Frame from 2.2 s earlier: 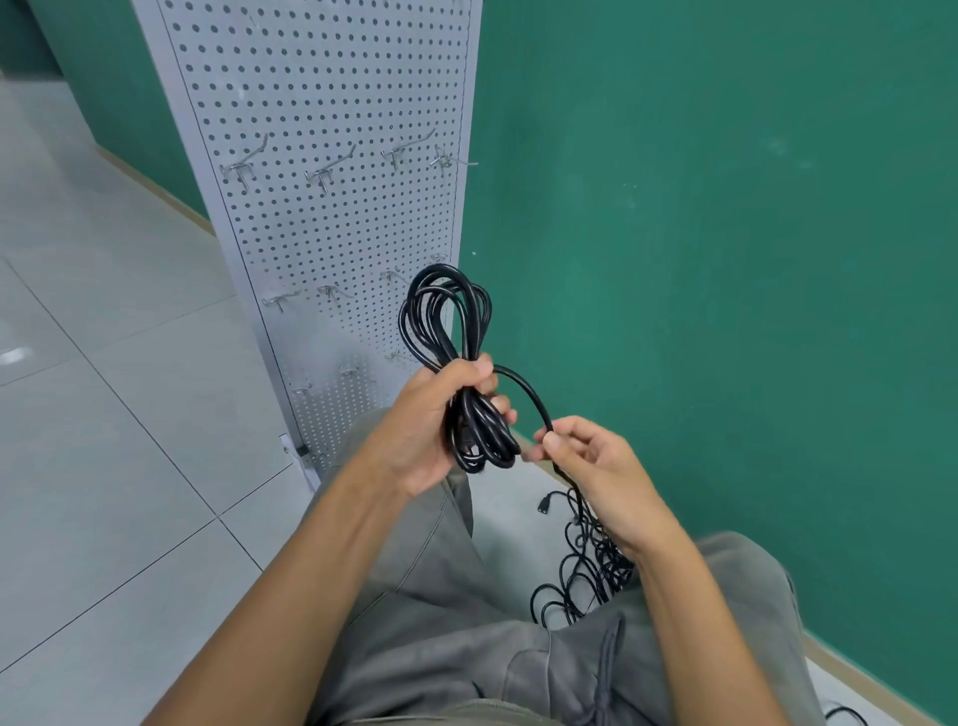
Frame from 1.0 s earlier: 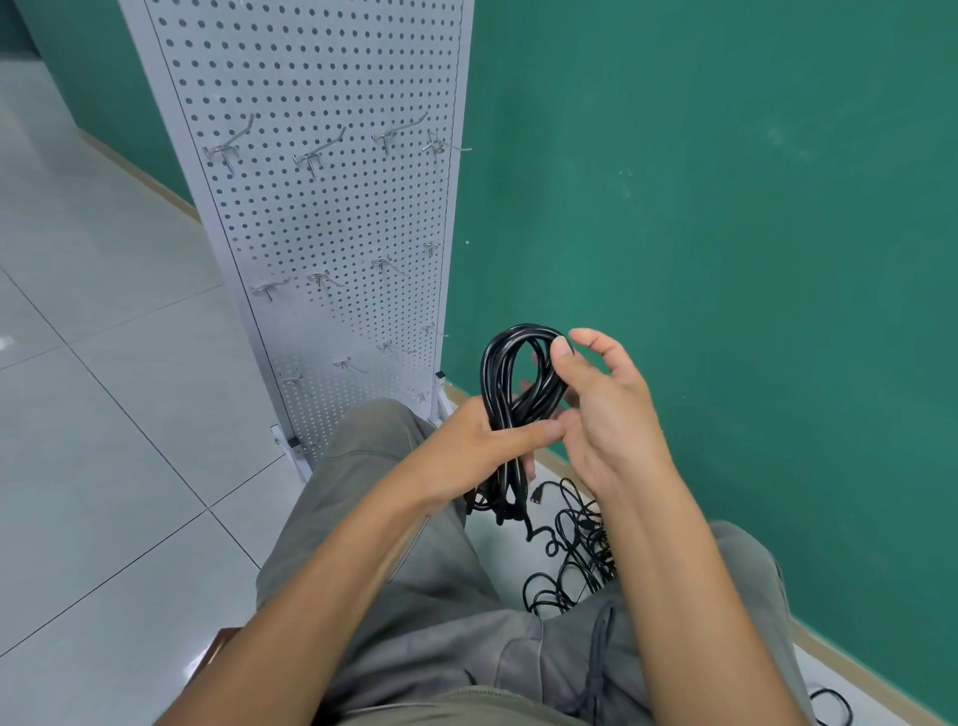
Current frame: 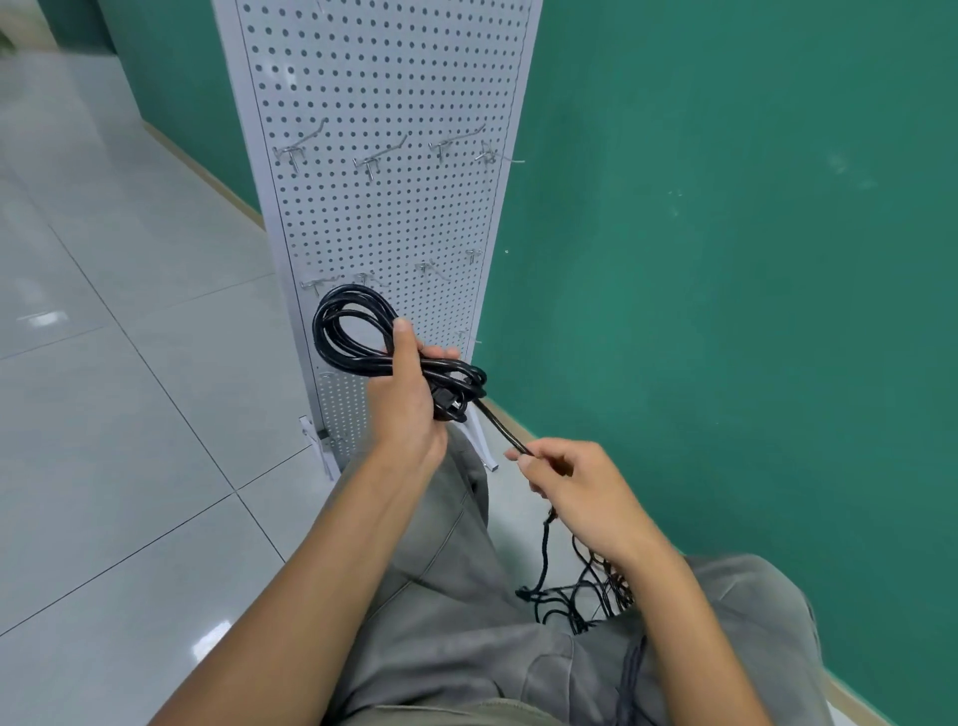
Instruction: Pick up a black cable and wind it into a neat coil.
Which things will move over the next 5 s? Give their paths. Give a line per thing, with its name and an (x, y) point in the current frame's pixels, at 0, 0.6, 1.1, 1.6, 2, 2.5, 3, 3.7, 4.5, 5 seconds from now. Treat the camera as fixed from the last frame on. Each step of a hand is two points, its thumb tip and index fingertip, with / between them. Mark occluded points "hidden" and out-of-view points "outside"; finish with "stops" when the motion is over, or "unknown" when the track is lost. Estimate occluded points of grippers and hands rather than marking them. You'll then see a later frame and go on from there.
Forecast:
black power cable: (397, 356) (490, 384) (548, 413) (493, 378) (528, 404) (565, 438) (504, 389) (401, 355) (522, 390) (537, 382)
left hand: (406, 324)/(434, 354) (517, 361)/(525, 395) (600, 439)/(601, 435) (532, 380)/(516, 402) (562, 393)/(558, 427) (602, 445)/(603, 461) (541, 375)/(541, 399) (421, 326)/(456, 351) (557, 365)/(555, 400) (581, 386)/(580, 403)
right hand: (521, 458)/(521, 481) (561, 414)/(584, 409) (581, 409)/(608, 410) (574, 441)/(564, 462) (612, 368)/(588, 389) (623, 341)/(596, 361) (596, 401)/(523, 419) (515, 464)/(515, 485) (568, 402)/(614, 397) (596, 410)/(576, 436)

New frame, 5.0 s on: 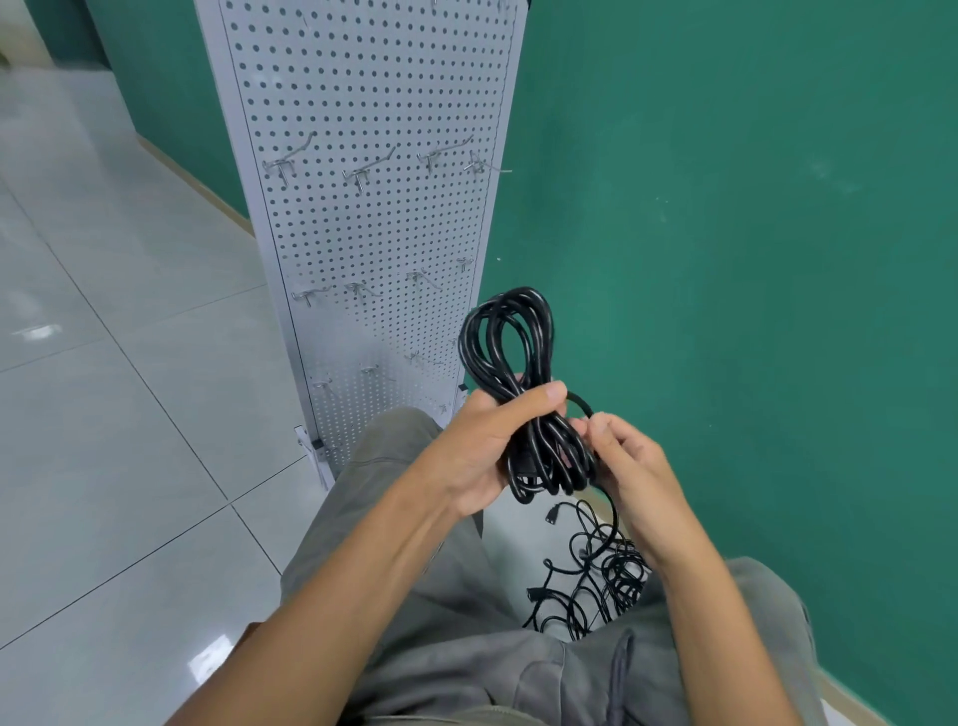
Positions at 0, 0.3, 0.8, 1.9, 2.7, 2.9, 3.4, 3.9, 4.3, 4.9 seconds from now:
black power cable: (524, 389) (482, 380) (526, 424) (553, 445) (364, 351) (369, 358) (502, 405) (535, 419) (495, 387) (535, 427)
left hand: (567, 392)/(566, 409) (530, 382)/(524, 389) (565, 423)/(565, 429) (587, 446)/(593, 449) (388, 318)/(423, 342) (391, 329)/(425, 354) (533, 381)/(548, 420) (593, 416)/(589, 436) (527, 381)/(530, 403) (576, 427)/(577, 428)
right hand: (583, 416)/(565, 442) (597, 425)/(590, 433) (596, 364)/(582, 383) (591, 350)/(563, 363) (502, 469)/(484, 460) (497, 478)/(467, 443) (514, 424)/(545, 415) (565, 400)/(576, 400) (574, 433)/(571, 427) (581, 371)/(580, 384)

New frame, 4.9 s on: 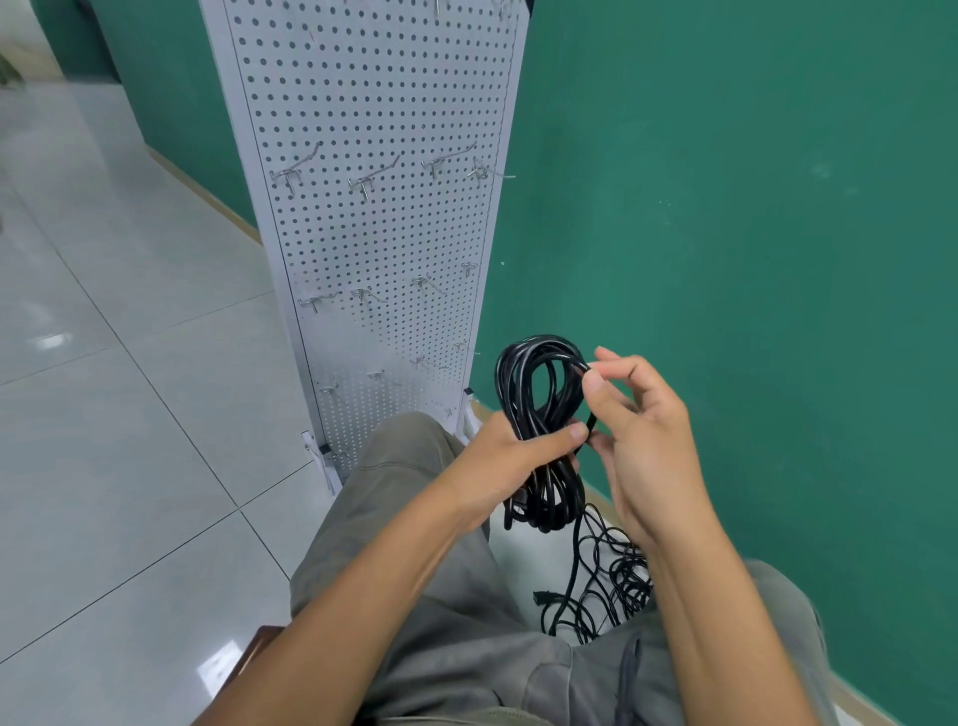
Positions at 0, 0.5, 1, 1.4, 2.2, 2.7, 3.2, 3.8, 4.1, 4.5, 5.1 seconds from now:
black power cable: (540, 430) (533, 433) (455, 374) (394, 368) (498, 398) (538, 410) (519, 410) (554, 436) (552, 442) (522, 411) (417, 370)
left hand: (581, 429)/(583, 430) (575, 443)/(580, 431) (490, 354)/(491, 373) (417, 343)/(442, 361) (528, 364)/(536, 404) (585, 427)/(584, 431) (561, 428)/(553, 429) (594, 453)/(595, 433) (588, 468)/(581, 466) (558, 399)/(559, 420) (440, 335)/(463, 356)
right hand: (586, 373)/(585, 386) (577, 362)/(589, 352) (562, 413)/(500, 449) (501, 482)/(483, 465) (533, 421)/(577, 389) (586, 412)/(582, 428) (635, 395)/(634, 406) (582, 355)/(566, 363) (577, 351)/(562, 342) (616, 365)/(557, 359) (504, 479)/(503, 480)

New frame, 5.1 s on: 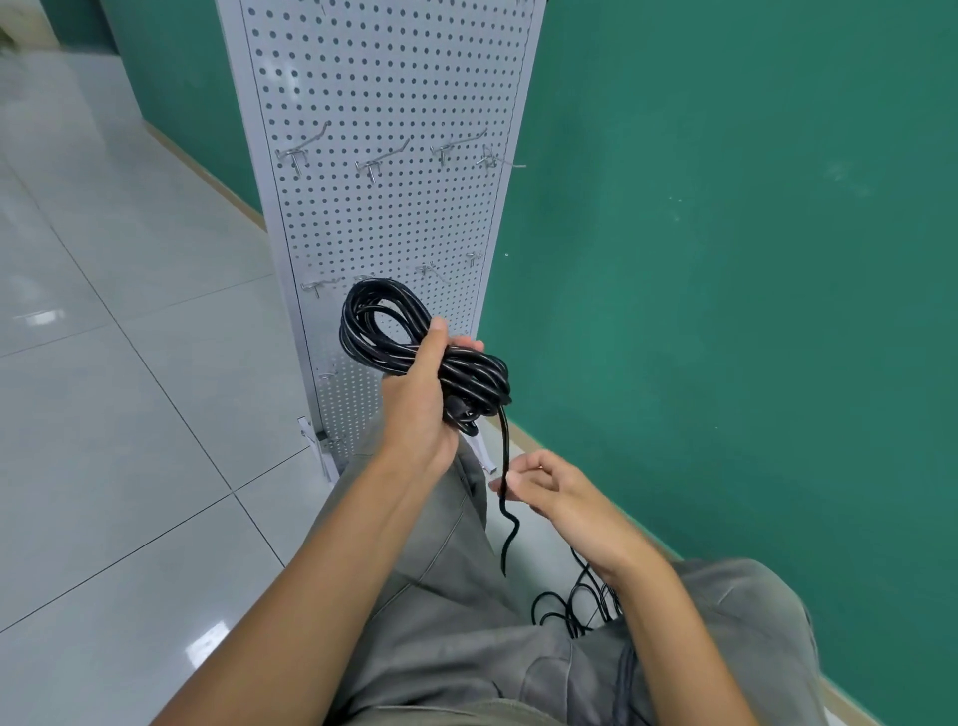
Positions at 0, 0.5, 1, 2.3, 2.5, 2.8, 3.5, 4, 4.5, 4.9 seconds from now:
black power cable: (424, 359) (443, 373) (534, 409) (512, 404) (520, 401) (587, 376) (631, 423) (607, 401) (611, 374) (575, 377)
left hand: (448, 325)/(471, 347) (470, 350)/(487, 373) (571, 382)/(577, 422) (546, 414)/(541, 426) (556, 410)/(543, 421) (611, 417)/(603, 422) (619, 465)/(606, 456) (627, 420)/(627, 415) (645, 358)/(639, 376) (606, 344)/(600, 364)
right hand: (508, 472)/(506, 473) (511, 439)/(484, 431) (554, 437)/(595, 394) (621, 407)/(603, 410) (609, 418)/(593, 434) (646, 390)/(667, 412) (584, 271)/(615, 322) (625, 306)/(628, 340) (666, 259)/(681, 312) (676, 301)/(668, 363)

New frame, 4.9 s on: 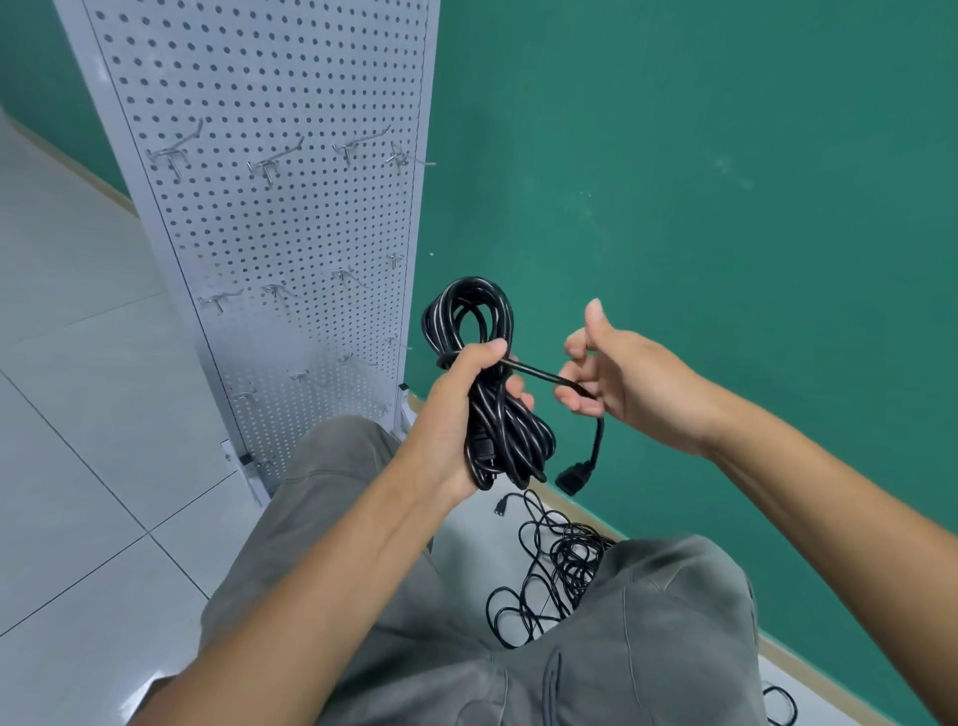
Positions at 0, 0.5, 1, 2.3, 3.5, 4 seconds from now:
black power cable: (488, 382) (543, 402) (600, 430) (572, 377) (575, 449) (568, 430)
left hand: (514, 347)/(511, 367) (573, 366)/(574, 409) (612, 468)/(581, 444) (623, 351)/(605, 374) (608, 419)/(638, 462) (553, 378)/(566, 391)
right hand: (578, 299)/(578, 360) (607, 254)/(594, 373) (544, 247)/(588, 338) (628, 328)/(645, 367) (605, 430)/(570, 399) (579, 428)/(587, 399)

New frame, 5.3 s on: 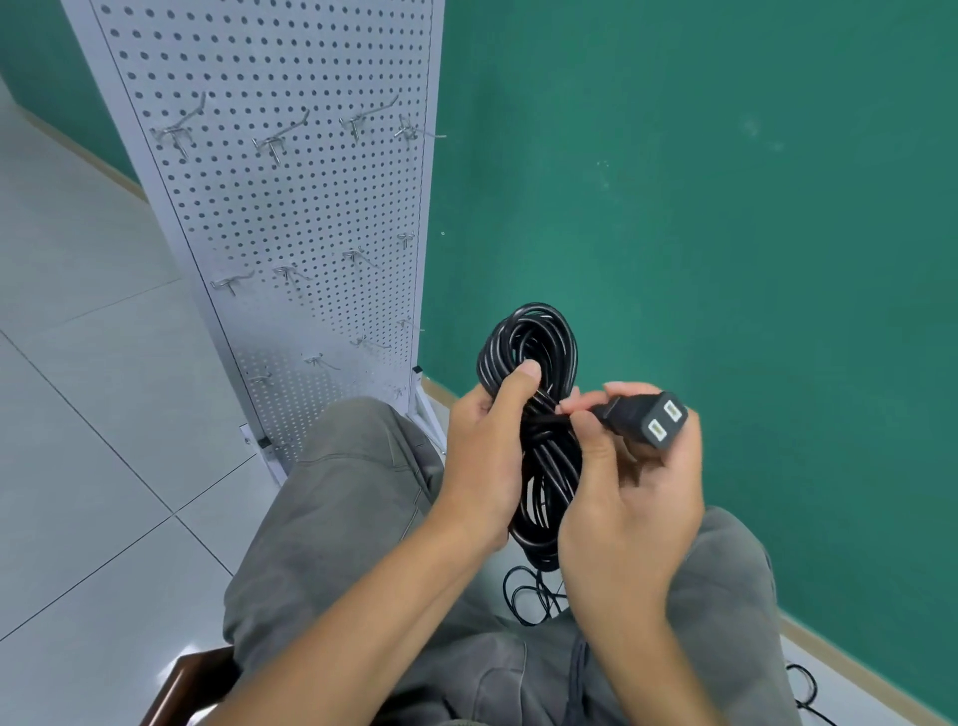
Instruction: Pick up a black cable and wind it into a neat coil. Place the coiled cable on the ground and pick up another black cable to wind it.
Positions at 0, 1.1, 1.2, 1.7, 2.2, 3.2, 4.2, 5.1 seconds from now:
black power cable: (542, 427) (579, 446) (578, 448) (564, 454) (566, 461) (558, 415) (485, 416) (472, 436)
tangled black cable with plug: (534, 593) (534, 593) (534, 593) (534, 593) (534, 593) (534, 593) (534, 593) (545, 491)
left hand: (535, 367)/(550, 413) (551, 382)/(576, 387) (547, 381)/(581, 397) (541, 377)/(557, 381) (526, 377)/(560, 391) (575, 371)/(550, 393) (477, 421)/(479, 421) (472, 450)/(467, 446)
right hand: (585, 409)/(610, 392) (633, 416)/(669, 383) (621, 423)/(666, 373) (594, 430)/(600, 392) (586, 435)/(583, 397) (602, 395)/(590, 395) (540, 458)/(537, 458) (506, 491)/(510, 492)

